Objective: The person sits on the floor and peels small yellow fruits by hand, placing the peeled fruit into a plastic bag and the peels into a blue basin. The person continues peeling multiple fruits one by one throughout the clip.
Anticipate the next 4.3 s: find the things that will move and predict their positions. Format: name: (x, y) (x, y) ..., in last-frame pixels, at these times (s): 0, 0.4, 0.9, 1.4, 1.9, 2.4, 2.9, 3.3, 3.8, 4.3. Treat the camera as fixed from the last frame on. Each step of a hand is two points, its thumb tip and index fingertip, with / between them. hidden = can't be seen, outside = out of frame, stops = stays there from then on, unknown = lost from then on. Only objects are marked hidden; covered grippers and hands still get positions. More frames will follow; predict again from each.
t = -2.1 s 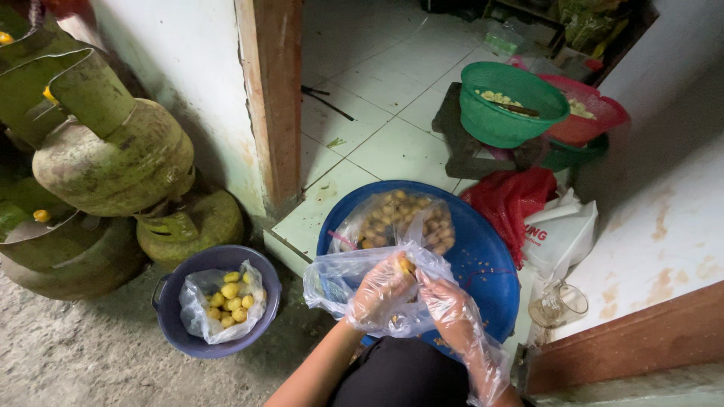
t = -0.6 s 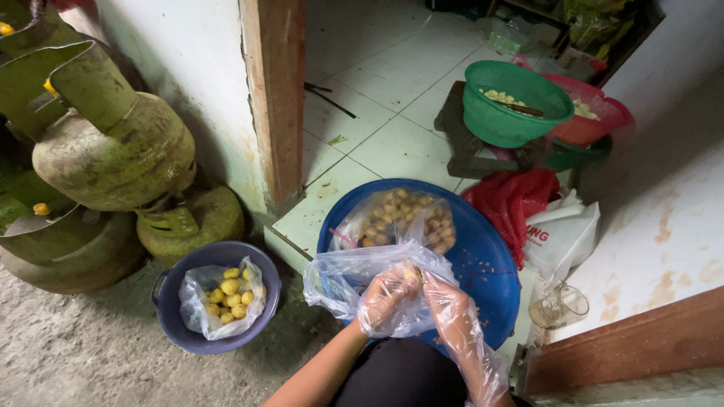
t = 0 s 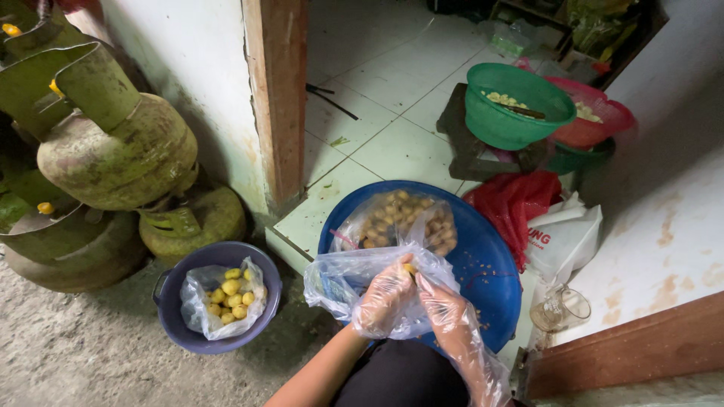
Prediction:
small yellow peeled fruit: (408, 269) (411, 266) (413, 267) (414, 269) (416, 267) (416, 271) (408, 266) (408, 265) (408, 266) (422, 278)
left hand: (403, 269)/(411, 262) (405, 275)/(413, 274) (406, 281)/(412, 273) (413, 283)/(418, 282) (409, 280)/(415, 278) (412, 285)/(419, 270) (403, 275)/(406, 266) (403, 272)/(406, 263) (403, 277)/(407, 270) (419, 290)/(420, 275)
right hand: (422, 294)/(420, 278) (425, 290)/(422, 274) (424, 292)/(423, 273) (429, 288)/(427, 271) (427, 292)/(425, 273) (433, 287)/(430, 269) (424, 293)/(419, 274) (423, 293)/(420, 274) (423, 291)/(420, 273) (433, 282)/(430, 265)

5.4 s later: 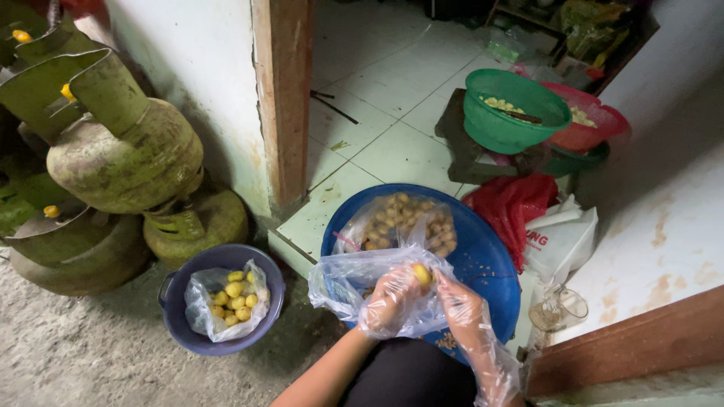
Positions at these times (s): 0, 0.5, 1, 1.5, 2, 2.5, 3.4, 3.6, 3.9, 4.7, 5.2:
small yellow peeled fruit: (421, 275) (414, 272) (411, 289) (409, 282) (406, 283) (400, 278) (401, 279) (399, 279) (403, 278) (423, 273) (425, 274)
left hand: (406, 294)/(413, 288) (407, 278)/(415, 273) (408, 272)/(418, 276) (399, 276)/(414, 271) (397, 278)/(406, 271) (391, 281)/(397, 276) (393, 279)/(401, 276) (390, 279)/(398, 277) (394, 281)/(405, 276) (412, 257)/(431, 266) (413, 269)/(429, 270)
right hand: (438, 286)/(436, 271) (429, 303)/(425, 282) (445, 299)/(442, 277) (453, 297)/(452, 282) (449, 294)/(445, 276) (449, 292)/(448, 281) (453, 295)/(444, 275) (447, 294)/(444, 275) (448, 297)/(452, 289) (438, 298)/(436, 277) (436, 303)/(434, 287)

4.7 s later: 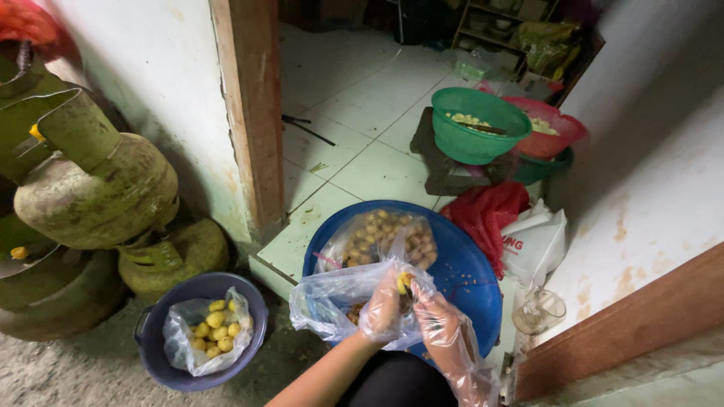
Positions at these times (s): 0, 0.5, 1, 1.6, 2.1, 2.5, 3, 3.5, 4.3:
small yellow peeled fruit: (404, 283) (404, 282) (403, 280) (411, 286) (392, 295) (390, 296) (395, 296) (387, 293) (375, 294)
small knife: (409, 293) (406, 296) (404, 292) (400, 297) (397, 301) (395, 300) (400, 296) (393, 300) (411, 290)
left hand: (393, 268)/(413, 276) (393, 279)/(409, 278) (398, 283)/(406, 279) (396, 287)/(412, 286) (377, 279)/(397, 283) (379, 290)/(393, 283) (390, 287)/(395, 283) (372, 289)/(393, 282) (365, 279)/(383, 293)
right hand: (417, 305)/(414, 285) (416, 310)/(412, 294) (417, 308)/(409, 291) (421, 297)/(420, 285) (405, 316)/(404, 302) (402, 314)/(401, 298) (406, 310)/(405, 292) (402, 314)/(399, 296) (418, 304)/(414, 286)

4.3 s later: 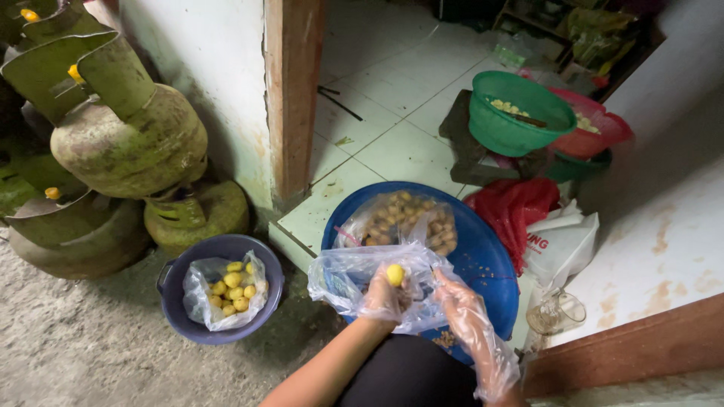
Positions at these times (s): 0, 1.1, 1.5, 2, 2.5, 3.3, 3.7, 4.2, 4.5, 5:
small yellow peeled fruit: (395, 275) (390, 271) (397, 273) (397, 273) (365, 278) hidden hidden hidden hidden hidden
clear plastic bag of peels: (378, 285) (378, 285) (378, 285) (378, 285) (378, 285) (378, 285) (378, 285) (396, 290) (404, 308) (392, 303)
small knife: (433, 275) hidden hidden hidden hidden (438, 284) (451, 279) hidden hidden hidden
left hand: (386, 259)/(402, 274) (385, 283)/(392, 282) (389, 267)/(402, 271) (393, 268)/(402, 272) (360, 274)/(368, 283) (217, 285)/(220, 285) (266, 265)/(265, 258) (417, 288)/(416, 269) (408, 320)/(415, 305) (337, 276)/(316, 263)
right hand: (439, 290)/(436, 271) (433, 289)/(427, 272) (438, 285)/(433, 271) (439, 285)/(440, 274) (424, 299)/(423, 285) (439, 296)/(442, 284) (458, 292)/(455, 282) (538, 291)/(539, 286) (554, 297)/(548, 300) (526, 297)/(533, 303)

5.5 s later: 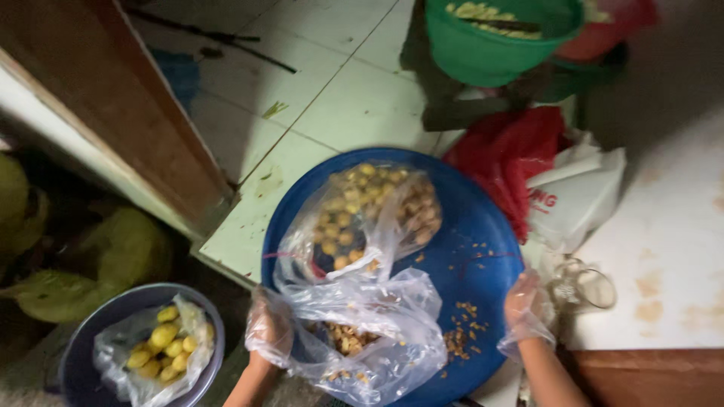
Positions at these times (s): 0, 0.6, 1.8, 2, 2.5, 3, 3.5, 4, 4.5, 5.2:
clear plastic bag of peels: (360, 333) (361, 330) (361, 330) (361, 330) (357, 320) (350, 326) (352, 333) (353, 334) (352, 331) (379, 358)
wide blue basin: (393, 277) (399, 271) (391, 266) (393, 265) (398, 261) (396, 265) (390, 269) (384, 268) (376, 265) (389, 272)
left hand: (277, 305)/(269, 289) (273, 285)/(251, 267) (345, 250)/(338, 241) (335, 249)/(324, 228) (282, 300)/(293, 300) (294, 316)/(305, 310) (297, 319)/(308, 318) (248, 312)/(258, 309) (255, 301)/(255, 303) (255, 337)/(267, 337)
right hand: (520, 274)/(532, 264) (524, 269)/(536, 264) (515, 288)/(527, 271) (514, 295)/(528, 278) (505, 311)/(521, 299) (499, 323)/(510, 302) (499, 325)/(506, 291) (497, 322)/(501, 286) (489, 313)/(495, 278) (512, 286)/(517, 269)

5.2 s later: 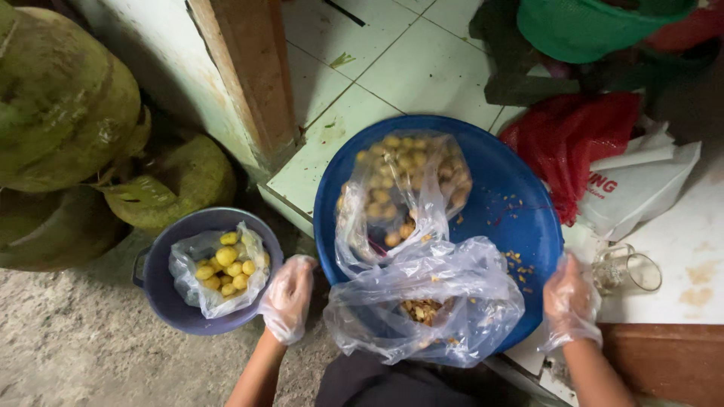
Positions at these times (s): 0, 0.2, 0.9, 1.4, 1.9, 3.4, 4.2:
clear plastic bag of peels: (428, 305) (428, 305) (422, 310) (435, 313) (432, 311) (437, 270) (444, 278)
left hand: (310, 269)/(318, 273) (371, 297)/(376, 285) (430, 318)/(432, 307) (426, 334)/(425, 328) (401, 313)/(400, 309) (385, 278)/(384, 273) (411, 307)/(421, 279)
right hand: (557, 267)/(564, 253) (500, 245)/(498, 234) (475, 272)/(462, 246) (495, 272)/(499, 246) (517, 267)/(508, 247) (518, 341)/(502, 311) (502, 339)/(488, 302)

